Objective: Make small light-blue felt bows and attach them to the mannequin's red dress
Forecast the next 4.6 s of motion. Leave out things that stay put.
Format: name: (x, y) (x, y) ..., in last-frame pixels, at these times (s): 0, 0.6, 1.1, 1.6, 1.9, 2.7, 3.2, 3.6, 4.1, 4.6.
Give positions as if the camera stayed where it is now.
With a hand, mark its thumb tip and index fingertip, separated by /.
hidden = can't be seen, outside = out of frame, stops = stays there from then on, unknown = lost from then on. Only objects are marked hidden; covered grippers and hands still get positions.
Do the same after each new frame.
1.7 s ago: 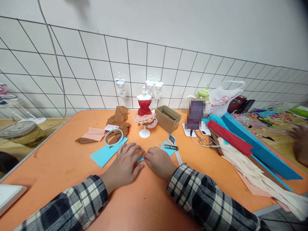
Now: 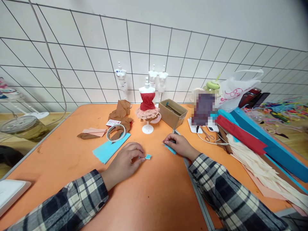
small light-blue felt bow: (148, 157) (147, 147) (149, 152) (152, 155) (151, 157) (151, 170) (153, 175) (152, 165) (152, 168) (152, 164)
left hand: (144, 157)/(144, 160) (144, 152)/(144, 154) (146, 157)/(146, 160) (147, 159)/(149, 162) (146, 161)/(149, 164) (145, 165)/(149, 169) (146, 172)/(150, 173) (143, 166)/(147, 165) (141, 166)/(148, 166) (144, 163)/(148, 165)
right hand: (166, 142)/(165, 143) (159, 152)/(159, 152) (147, 160)/(148, 162) (147, 159)/(149, 163) (147, 161)/(149, 165) (150, 167)/(150, 158) (152, 163)/(149, 161) (149, 174)/(149, 164) (152, 158)/(151, 159) (152, 160)/(151, 161)

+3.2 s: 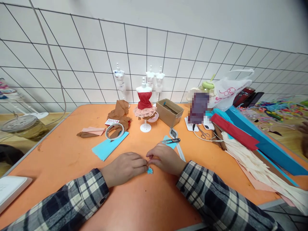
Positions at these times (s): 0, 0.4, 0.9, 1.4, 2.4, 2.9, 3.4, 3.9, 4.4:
small light-blue felt bow: (150, 170) (149, 161) (149, 163) (149, 160) (147, 145) (149, 172) (150, 161) stops
left hand: (143, 167)/(148, 169) (140, 161)/(145, 160) (138, 162)/(145, 162) (142, 159)/(145, 161) (145, 148)/(145, 151) (144, 166)/(148, 170) (143, 163)/(148, 163) (140, 160)/(147, 160) (141, 160)/(149, 156)
right hand: (149, 159)/(146, 157) (146, 169)/(146, 160) (149, 154)/(148, 155) (149, 156)/(149, 157) (149, 153)/(148, 155) (148, 165)/(147, 165) (151, 149)/(152, 151) (148, 160)/(147, 156) (149, 160)/(147, 158)

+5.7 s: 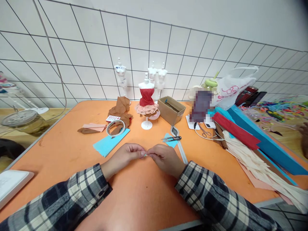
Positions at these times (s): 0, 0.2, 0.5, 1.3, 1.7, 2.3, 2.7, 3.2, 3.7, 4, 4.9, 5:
small light-blue felt bow: (145, 155) (145, 155) (149, 155) (143, 154) (146, 147) (145, 148) (151, 152) (150, 151) (149, 150) (149, 149) (152, 153) (151, 153)
black thread snips: (172, 139) (172, 139) (172, 139) (172, 139) (172, 139) (172, 139) (172, 139) (172, 139) (169, 139) (169, 139) (162, 146) (162, 146)
left hand: (146, 154)/(146, 157) (146, 154)/(146, 157) (147, 154)/(147, 157) (143, 146)/(145, 150) (152, 150)/(152, 150) (148, 149)/(146, 148) (149, 155)/(150, 154) (151, 157)/(152, 150) (148, 152)/(149, 153) (148, 151)/(148, 151) (149, 154)/(151, 154) (149, 155)/(153, 152)
right hand: (151, 155)/(145, 156) (151, 157)/(145, 157) (152, 153)/(148, 150) (151, 154)/(148, 153) (153, 149)/(152, 148) (149, 152)/(150, 141) (150, 154)/(150, 152) (151, 153)/(150, 154) (170, 137)/(166, 134) (172, 139)/(169, 137) (151, 153)/(152, 152) (153, 153)/(153, 153)

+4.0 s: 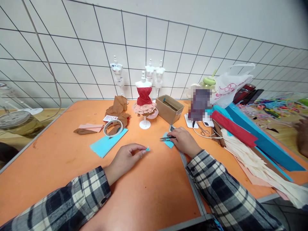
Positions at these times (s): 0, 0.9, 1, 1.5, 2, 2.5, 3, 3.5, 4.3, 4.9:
small light-blue felt bow: (148, 150) (150, 153) (149, 153) (146, 148) (143, 145) (144, 146) (145, 148) (147, 150) (147, 151) (142, 146)
black thread snips: (168, 139) (161, 146) (160, 146) (157, 140) (150, 147) (148, 150) stops
right hand: (170, 139)/(167, 137) (150, 153)/(151, 152) (151, 153)/(152, 153) (156, 144)/(153, 146) (151, 151)/(148, 152) (149, 154)/(149, 156) (149, 154)/(149, 157) (148, 154)/(150, 159) (148, 155)/(152, 161) (148, 154)/(153, 159)

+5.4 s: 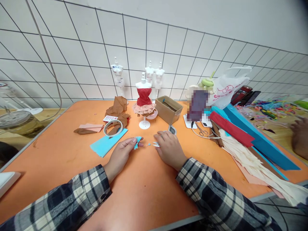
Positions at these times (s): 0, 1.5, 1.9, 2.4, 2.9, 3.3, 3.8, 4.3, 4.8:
small light-blue felt bow: (138, 142) (137, 137) (143, 139) (146, 147) (142, 143) (142, 143) (140, 149) (140, 150) (145, 149)
black thread snips: (157, 145) (173, 147) (173, 147) (173, 147) (173, 147) (173, 147) (173, 147) (173, 147) hidden
left hand: (136, 140)/(142, 143) (139, 141)/(138, 134) (143, 141)/(141, 134) (147, 146)/(145, 142) (143, 144)/(140, 143) (141, 144)/(138, 143) (142, 148)/(144, 143) (145, 149)/(145, 151) (145, 149)/(144, 151)
right hand: (156, 146)/(154, 140) (157, 127)/(154, 120) (145, 141)/(145, 140) (149, 148)/(149, 147) (143, 150)/(143, 138) (144, 147)/(141, 143) (146, 148)/(143, 148) (146, 150)/(144, 151) (151, 148)/(149, 142)

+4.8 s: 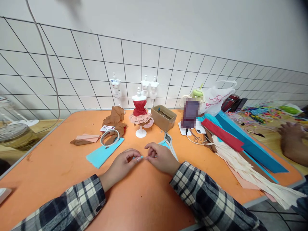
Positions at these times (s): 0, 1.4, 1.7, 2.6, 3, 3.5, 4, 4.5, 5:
black thread snips: hidden (144, 152) (143, 153) (143, 156) (142, 157) (142, 156) (143, 158) stops
right hand: (147, 157)/(146, 151) (145, 156)/(145, 160) (145, 156)/(145, 161) (144, 158)/(144, 164) (144, 158)/(143, 164) (144, 158)/(144, 165) (144, 159)/(147, 167) (143, 160)/(145, 168) (143, 160)/(144, 167)

